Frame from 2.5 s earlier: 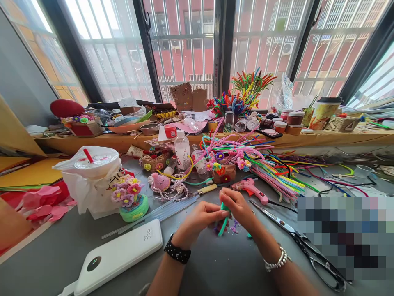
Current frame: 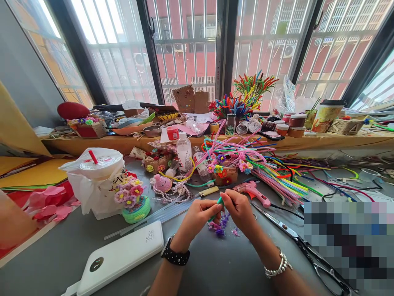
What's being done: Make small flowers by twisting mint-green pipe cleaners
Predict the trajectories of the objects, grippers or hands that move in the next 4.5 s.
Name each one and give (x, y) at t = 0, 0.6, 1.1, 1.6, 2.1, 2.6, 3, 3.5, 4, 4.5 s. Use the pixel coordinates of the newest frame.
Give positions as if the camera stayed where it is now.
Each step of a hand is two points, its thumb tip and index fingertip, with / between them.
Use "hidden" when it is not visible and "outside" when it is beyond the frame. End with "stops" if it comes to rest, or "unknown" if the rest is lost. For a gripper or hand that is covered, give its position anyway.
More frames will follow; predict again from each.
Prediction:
left hand: (223, 205)/(222, 223) (225, 207)/(222, 224) (223, 204)/(223, 196) (215, 197)/(216, 197) (220, 202)/(219, 189) (219, 202)/(223, 196) (217, 201)/(221, 195) (214, 199)/(216, 198) (210, 198)/(214, 198) (212, 198)/(212, 201)
right hand: (222, 195)/(228, 209) (224, 194)/(225, 212) (224, 191)/(226, 202) (220, 199)/(222, 202) (220, 195)/(219, 198) (218, 200)/(219, 202) (220, 199)/(223, 208) (220, 196)/(223, 204) (221, 197)/(223, 203) (223, 193)/(223, 201)

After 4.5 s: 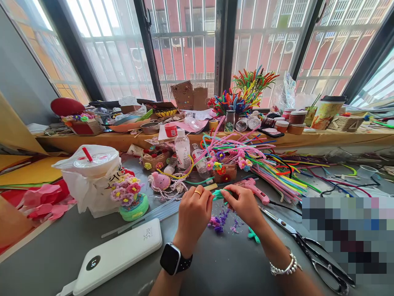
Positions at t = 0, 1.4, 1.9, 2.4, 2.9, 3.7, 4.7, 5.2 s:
mint-green pipe cleaner bud with stem: (218, 194) (222, 218) (219, 222) (218, 208) (217, 198) (214, 187) (215, 196) (210, 191)
left hand: (211, 195)/(210, 198) (220, 214)/(223, 220) (218, 217)/(219, 222) (216, 203)/(215, 208) (213, 199)/(214, 201) (216, 192)/(215, 200) (212, 195)/(214, 192) (211, 193)/(210, 187)
right hand: (222, 191)/(221, 198) (224, 215)/(227, 219) (222, 217)/(225, 217) (220, 206)/(223, 209) (218, 195)/(217, 205) (220, 188)/(219, 197) (219, 189)/(215, 202) (217, 196)/(212, 197)

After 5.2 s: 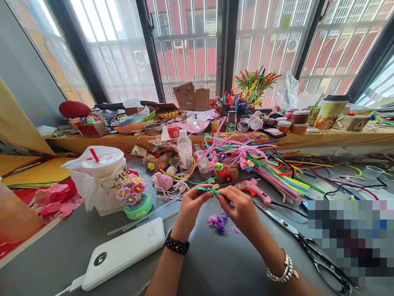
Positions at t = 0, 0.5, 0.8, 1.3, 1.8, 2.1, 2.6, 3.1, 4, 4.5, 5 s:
mint-green pipe cleaner bud with stem: (212, 191) (213, 195) (214, 197) (214, 190) (220, 196) (221, 189) (221, 192) (223, 192) (222, 191) (221, 193) (224, 192)
left hand: (213, 193)/(212, 187) (212, 194)/(213, 190) (213, 197)/(214, 194) (210, 191)/(210, 189) (220, 202)/(224, 193) (222, 198)/(223, 193) (224, 199)/(225, 201) (226, 200)/(227, 205) (227, 200)/(226, 206) (224, 200)/(219, 201) (222, 200)/(225, 197)
right hand: (219, 196)/(213, 197) (217, 194)/(214, 203) (218, 194)/(218, 206) (220, 189)/(218, 196) (224, 190)/(226, 198) (224, 189)/(223, 190) (223, 191)/(220, 192) (223, 191)/(221, 194) (224, 190)/(223, 191) (229, 184)/(225, 196) (228, 185)/(232, 199)

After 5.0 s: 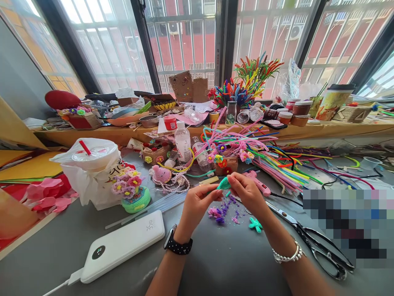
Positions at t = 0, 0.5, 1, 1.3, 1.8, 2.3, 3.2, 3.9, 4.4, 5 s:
mint-green pipe cleaner bud with stem: (224, 184) (228, 194) (228, 190) (227, 187) (225, 188) (218, 179) (222, 185) (223, 184) (222, 183) (226, 185)
left hand: (222, 193)/(225, 190) (224, 196)/(230, 200) (221, 196)/(225, 191) (218, 193)/(224, 186) (217, 192)/(222, 188) (220, 186)/(226, 189) (226, 193)/(223, 211) (224, 191)/(224, 207) (226, 191)/(230, 202) (226, 192)/(225, 187)
right hand: (228, 178)/(231, 191) (227, 182)/(231, 200) (229, 177)/(233, 194) (227, 176)/(232, 192) (226, 176)/(232, 193) (227, 179)/(221, 180) (224, 181)/(225, 187) (223, 184)/(222, 186) (223, 182)/(221, 186) (225, 179)/(226, 185)

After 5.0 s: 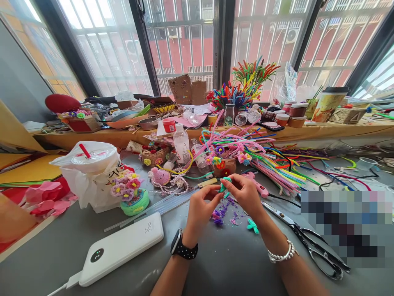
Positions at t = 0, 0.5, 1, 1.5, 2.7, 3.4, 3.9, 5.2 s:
mint-green pipe cleaner bud with stem: (224, 187) (231, 192) (229, 194) (220, 188) (227, 191) stops
mint-green star-shaped pipe cleaner flower: (252, 226) (252, 226) (253, 225) (234, 190) (228, 196) stops
left hand: (223, 193)/(223, 189) (233, 199)/(233, 197) (232, 196)/(230, 195) (225, 190)/(222, 189) (232, 197)/(232, 190) (233, 202)/(233, 195) (232, 200)/(228, 200) (230, 197)/(228, 196)
right hand: (223, 180)/(224, 186) (235, 190)/(233, 189) (256, 228)/(253, 223) (238, 189)/(237, 188) (230, 194)/(230, 194) (229, 194)/(229, 192) (237, 181)/(231, 193) (230, 186)/(227, 191)

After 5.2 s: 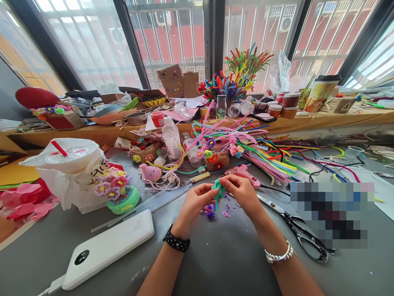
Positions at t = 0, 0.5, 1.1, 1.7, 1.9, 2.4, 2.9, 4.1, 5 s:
left hand: (220, 191)/(219, 190) (215, 187)/(215, 180) (215, 188)/(215, 183) (216, 188)/(214, 182) (221, 195)/(221, 187) (218, 191)/(214, 188) (216, 187)/(215, 184) (217, 188)/(210, 183) (217, 191)/(205, 188)
right hand: (220, 180)/(217, 185) (218, 185)/(217, 184) (219, 183)/(219, 186) (219, 182)/(219, 184) (226, 176)/(222, 181) (221, 185)/(217, 184) (220, 185)/(219, 183) (224, 181)/(218, 182) (224, 181)/(228, 196)

